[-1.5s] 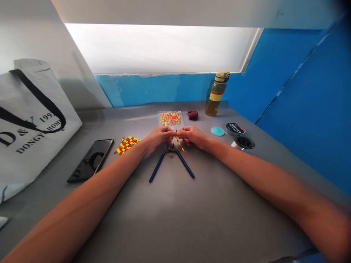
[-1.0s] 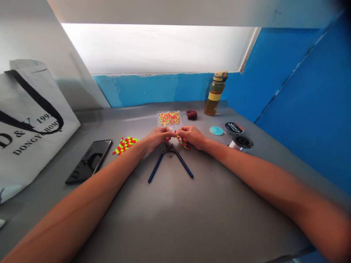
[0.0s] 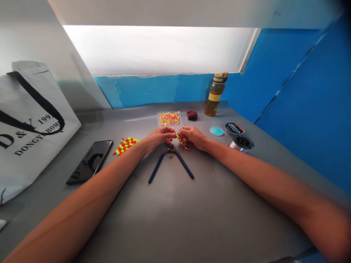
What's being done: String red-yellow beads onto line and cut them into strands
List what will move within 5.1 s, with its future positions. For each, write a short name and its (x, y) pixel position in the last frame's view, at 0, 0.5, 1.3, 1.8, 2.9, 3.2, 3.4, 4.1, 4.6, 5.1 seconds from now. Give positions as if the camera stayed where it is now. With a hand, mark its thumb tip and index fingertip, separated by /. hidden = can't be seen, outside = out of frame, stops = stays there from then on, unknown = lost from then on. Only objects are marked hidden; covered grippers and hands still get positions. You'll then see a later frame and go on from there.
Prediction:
small red-yellow beaded strip on clear line: (183, 142) (184, 145) (182, 141) (185, 145) (188, 146) (188, 147) (189, 147) (189, 147) (190, 147) (192, 146)
left hand: (177, 135)/(175, 133) (175, 133)/(172, 132) (176, 137)/(174, 134) (175, 131)/(176, 132) (172, 128)/(173, 129) (172, 128)/(173, 130) (172, 128)/(172, 129) (170, 128)/(169, 128) (165, 126)/(165, 126) (165, 127)/(164, 126)
right hand: (179, 134)/(180, 136) (175, 137)/(177, 138) (176, 134)/(180, 135) (175, 136)/(177, 138) (174, 136)/(175, 140) (174, 137)/(175, 140) (174, 139)/(174, 142) (174, 138)/(174, 141) (175, 139)/(177, 141) (176, 140)/(179, 141)

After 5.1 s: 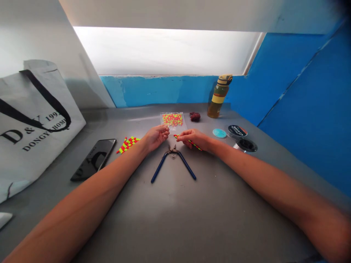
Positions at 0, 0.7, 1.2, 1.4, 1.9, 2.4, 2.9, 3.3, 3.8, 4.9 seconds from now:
left hand: (168, 127)/(167, 127) (170, 129)/(167, 127) (175, 130)/(176, 131) (173, 128)/(174, 129) (168, 124)/(170, 126) (172, 126)/(175, 126) (176, 132)/(178, 129) (176, 132)/(176, 130) (177, 131)/(176, 132) (179, 135)/(179, 137)
right hand: (179, 140)/(182, 142) (179, 141)/(183, 143) (178, 140)/(181, 142) (178, 140)/(181, 142) (177, 147)/(180, 149) (178, 128)/(179, 135) (177, 134)/(178, 138) (181, 125)/(181, 131) stops

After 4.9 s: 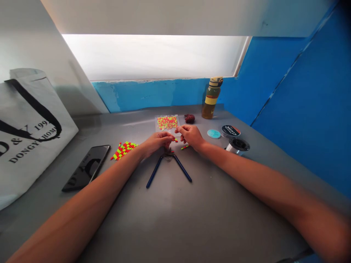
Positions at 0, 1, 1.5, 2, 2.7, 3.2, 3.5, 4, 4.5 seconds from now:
left hand: (173, 138)/(174, 140) (171, 136)/(169, 138) (172, 138)/(171, 138) (173, 140)/(172, 142) (172, 136)/(173, 132) (171, 138)/(170, 134) (170, 138)/(172, 135) stops
right hand: (177, 128)/(176, 133) (173, 136)/(174, 136) (176, 136)/(175, 139) (183, 127)/(182, 130) (174, 136)/(174, 138) (176, 134)/(175, 137) (177, 133)/(176, 135) (173, 135)/(174, 138) (174, 135)/(175, 137)

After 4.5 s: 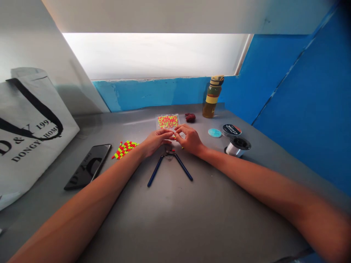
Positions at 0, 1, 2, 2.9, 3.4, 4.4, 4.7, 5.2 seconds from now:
left hand: (173, 135)/(174, 134) (166, 137)/(166, 137) (167, 134)/(167, 135) (172, 136)/(172, 136) (172, 130)/(174, 128) (169, 119)/(172, 117) (178, 132)/(179, 131) (172, 121)/(175, 118)
right hand: (175, 134)/(176, 136) (179, 133)/(179, 135) (178, 133)/(175, 126) (182, 126)/(182, 129) (185, 124)/(183, 127) (182, 124)/(180, 127) (184, 121)/(184, 125) (178, 132)/(177, 136)

